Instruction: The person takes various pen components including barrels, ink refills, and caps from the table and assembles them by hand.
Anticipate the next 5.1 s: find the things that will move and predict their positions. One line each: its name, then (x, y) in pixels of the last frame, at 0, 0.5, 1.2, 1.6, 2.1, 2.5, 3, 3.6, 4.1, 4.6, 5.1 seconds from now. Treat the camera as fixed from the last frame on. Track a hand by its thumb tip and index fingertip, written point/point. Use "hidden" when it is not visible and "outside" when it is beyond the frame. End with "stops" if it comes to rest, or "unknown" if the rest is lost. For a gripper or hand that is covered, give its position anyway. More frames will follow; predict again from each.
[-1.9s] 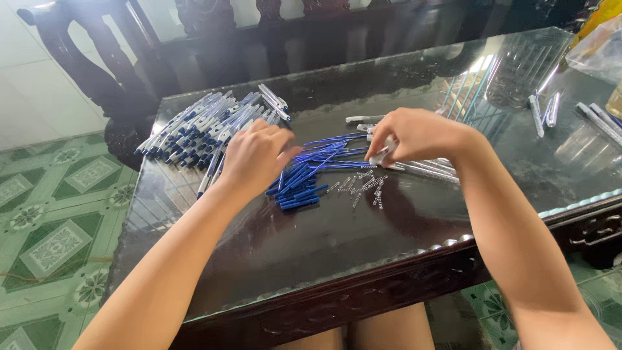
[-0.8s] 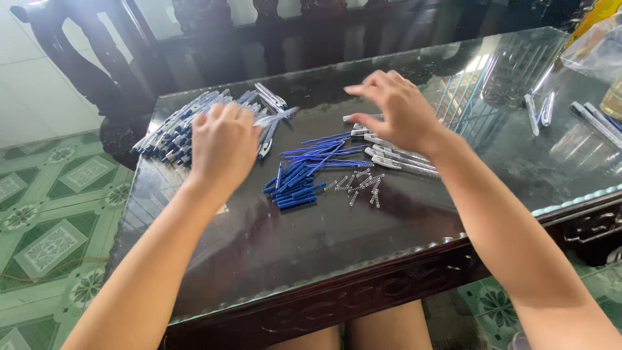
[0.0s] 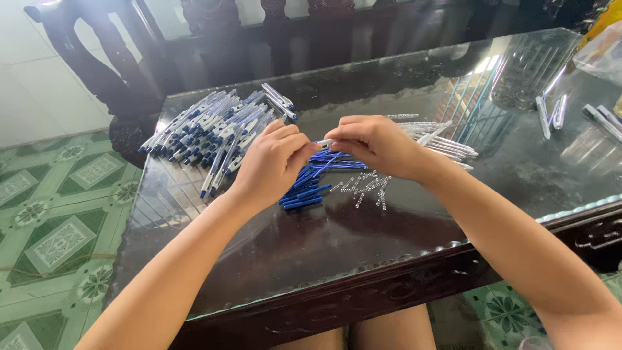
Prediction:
clear pen barrel with white clip: (328, 143) (374, 117) (383, 129) (384, 128) (381, 135) (389, 143) (394, 125) hidden hidden hidden hidden
clear pen barrel with white clip: hidden hidden hidden hidden hidden hidden hidden (304, 116) (354, 123) (363, 119) (368, 122)
blue plastic pen plunger: hidden (294, 138) (289, 124) (294, 175) hidden hidden hidden hidden hidden hidden hidden
thin blue ink refill: hidden (328, 127) (262, 133) (291, 137) (329, 143) hidden hidden hidden hidden hidden hidden
left hand: (316, 144)/(301, 162) (281, 137)/(278, 162) (270, 125)/(273, 145) (291, 179)/(279, 184) (315, 147)/(312, 147) (308, 146)/(302, 143) (271, 152)/(254, 147) (270, 122)/(272, 125) (304, 124)/(296, 138) (316, 125)/(303, 150) (320, 140)/(315, 143)
right hand: (333, 144)/(329, 147) (361, 130)/(361, 119) (375, 144)/(370, 133) (377, 140)/(372, 128) (372, 153)/(367, 141) (383, 161)/(373, 154) (391, 125)/(386, 121) (351, 125)/(350, 88) (350, 128)/(344, 126) (353, 127)/(357, 120) (358, 132)/(365, 122)

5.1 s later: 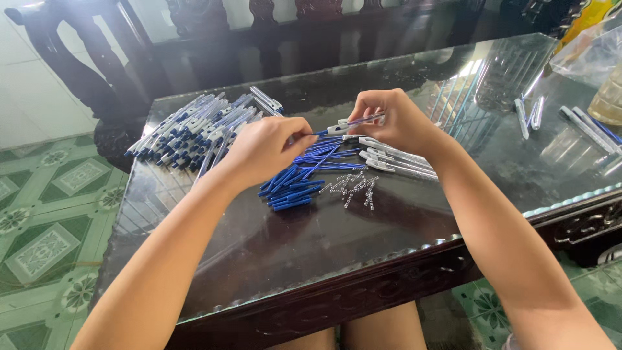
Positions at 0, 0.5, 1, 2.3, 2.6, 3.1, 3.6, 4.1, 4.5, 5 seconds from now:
clear pen barrel with white clip: (356, 122) (345, 126) (344, 135) (379, 139) (385, 153) (383, 131) hidden hidden hidden hidden
clear pen barrel with white clip: hidden hidden hidden hidden hidden hidden (332, 125) (337, 132) (341, 132) (363, 121)
thin blue ink refill: (363, 120) hidden hidden (305, 154) (305, 150) hidden hidden hidden hidden hidden
thin blue ink refill: hidden hidden hidden hidden hidden hidden hidden (346, 131) (349, 131) (359, 122)
left hand: (309, 141)/(305, 144) (297, 133)/(289, 146) (296, 142)/(289, 147) (293, 154)/(298, 159) (286, 153)/(287, 154) (261, 159)/(244, 149) (298, 126)/(305, 130) (301, 131)/(291, 140) (313, 140)/(298, 154) (273, 169)/(262, 185)
right hand: (346, 132)/(352, 123) (344, 137)/(342, 139) (343, 132)/(350, 153) (375, 154)/(371, 145) (384, 164)/(375, 158) (383, 133)/(380, 127) (320, 132)/(328, 122) (335, 140)/(333, 135) (334, 142)/(328, 136) (360, 138)/(355, 127)

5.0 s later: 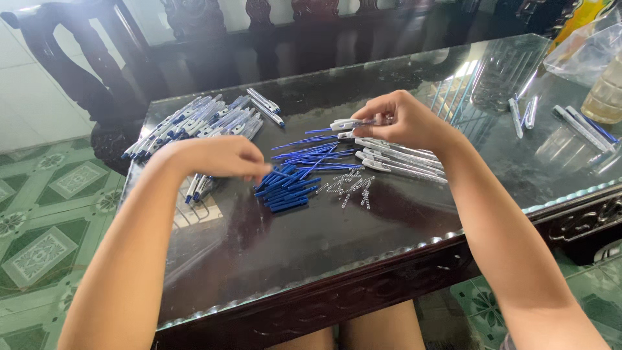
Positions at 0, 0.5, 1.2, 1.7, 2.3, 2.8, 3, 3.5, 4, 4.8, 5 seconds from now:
clear pen barrel with white clip: (358, 122) (354, 139) (377, 146) (378, 130) hidden hidden hidden hidden hidden hidden hidden
clear pen barrel with white clip: hidden hidden hidden hidden (264, 163) (268, 154) (265, 129) (331, 130) (341, 137) (367, 122) (367, 124)
thin blue ink refill: (354, 123) (338, 142) hidden hidden hidden hidden hidden hidden hidden hidden hidden
thin blue ink refill: hidden hidden hidden hidden hidden hidden hidden hidden (346, 136) (328, 140) (323, 141)
left hand: (269, 171)/(258, 187) (321, 152)/(321, 144) (288, 142)/(282, 135) (238, 157)/(221, 135) (251, 151)/(234, 142) (257, 175)/(241, 173) (247, 142)/(243, 147) (306, 134)/(303, 133) (313, 144)/(296, 153) (260, 156)/(260, 175) (273, 177)/(256, 182)
right hand: (355, 140)/(350, 128) (348, 152)/(341, 145) (384, 152)/(375, 150) (380, 134)/(375, 125) (366, 128)/(362, 121) (363, 131)/(358, 126) (347, 126)/(342, 109) (329, 131)/(328, 137) (331, 146)/(325, 139) (364, 133)/(360, 122) (365, 138)/(360, 125)

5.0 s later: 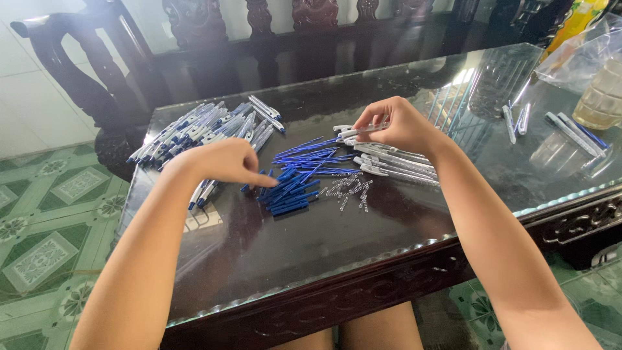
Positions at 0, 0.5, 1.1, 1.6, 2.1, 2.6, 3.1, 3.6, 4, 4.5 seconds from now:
clear pen barrel with white clip: (364, 130) (363, 146) (370, 128) hidden hidden hidden hidden hidden hidden hidden
clear pen barrel with white clip: hidden hidden hidden (256, 144) (328, 132) (328, 148) (343, 138) (348, 130) (359, 130) (365, 139)
blue plastic pen plunger: hidden hidden hidden hidden hidden hidden (311, 149) (288, 159) (271, 194) hidden
thin blue ink refill: hidden hidden hidden hidden (335, 130) (342, 133) (348, 136) (308, 146) stops
left hand: (274, 181)/(256, 187) (297, 156)/(296, 159) (260, 157)/(250, 143) (246, 164)/(235, 156) (303, 132)/(292, 142) (300, 145)/(284, 155) (300, 154)/(294, 174) (290, 156)/(279, 176) (270, 195)/(253, 199) (296, 153)/(296, 161)
right hand: (362, 143)/(358, 132) (360, 158)/(357, 151) (381, 133)/(375, 129) (373, 136)/(369, 130) (331, 138)/(320, 112) (327, 152)/(324, 152) (337, 145)/(331, 143) (333, 141)/(330, 129) (345, 144)/(340, 131) (352, 156)/(348, 144)

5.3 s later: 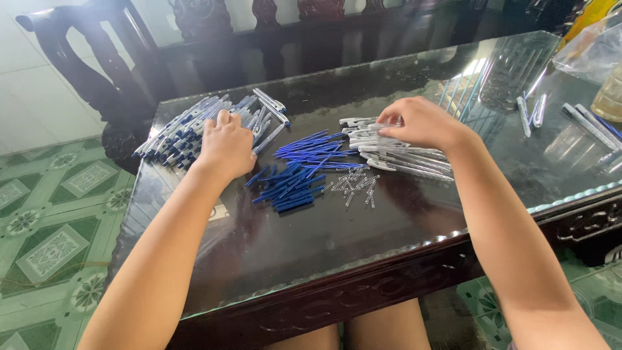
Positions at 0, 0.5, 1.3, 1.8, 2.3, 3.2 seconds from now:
clear pen barrel with white clip: hidden (268, 133) (345, 136) (364, 121) (371, 127) (366, 138)
blue plastic pen plunger: hidden hidden hidden (297, 146) (276, 177) hidden
thin blue ink refill: hidden hidden (351, 135) (315, 136) (314, 137) (311, 139)
left hand: (253, 159)/(243, 143) (239, 143)/(238, 139) (307, 137)/(299, 146) (292, 145)/(285, 168) (274, 178)/(264, 190) (312, 147)/(315, 147)
right hand: (383, 133)/(381, 127) (370, 127)/(369, 112) (344, 145)/(336, 140) (360, 131)/(344, 122) (360, 137)/(348, 128) (359, 150)/(345, 139)

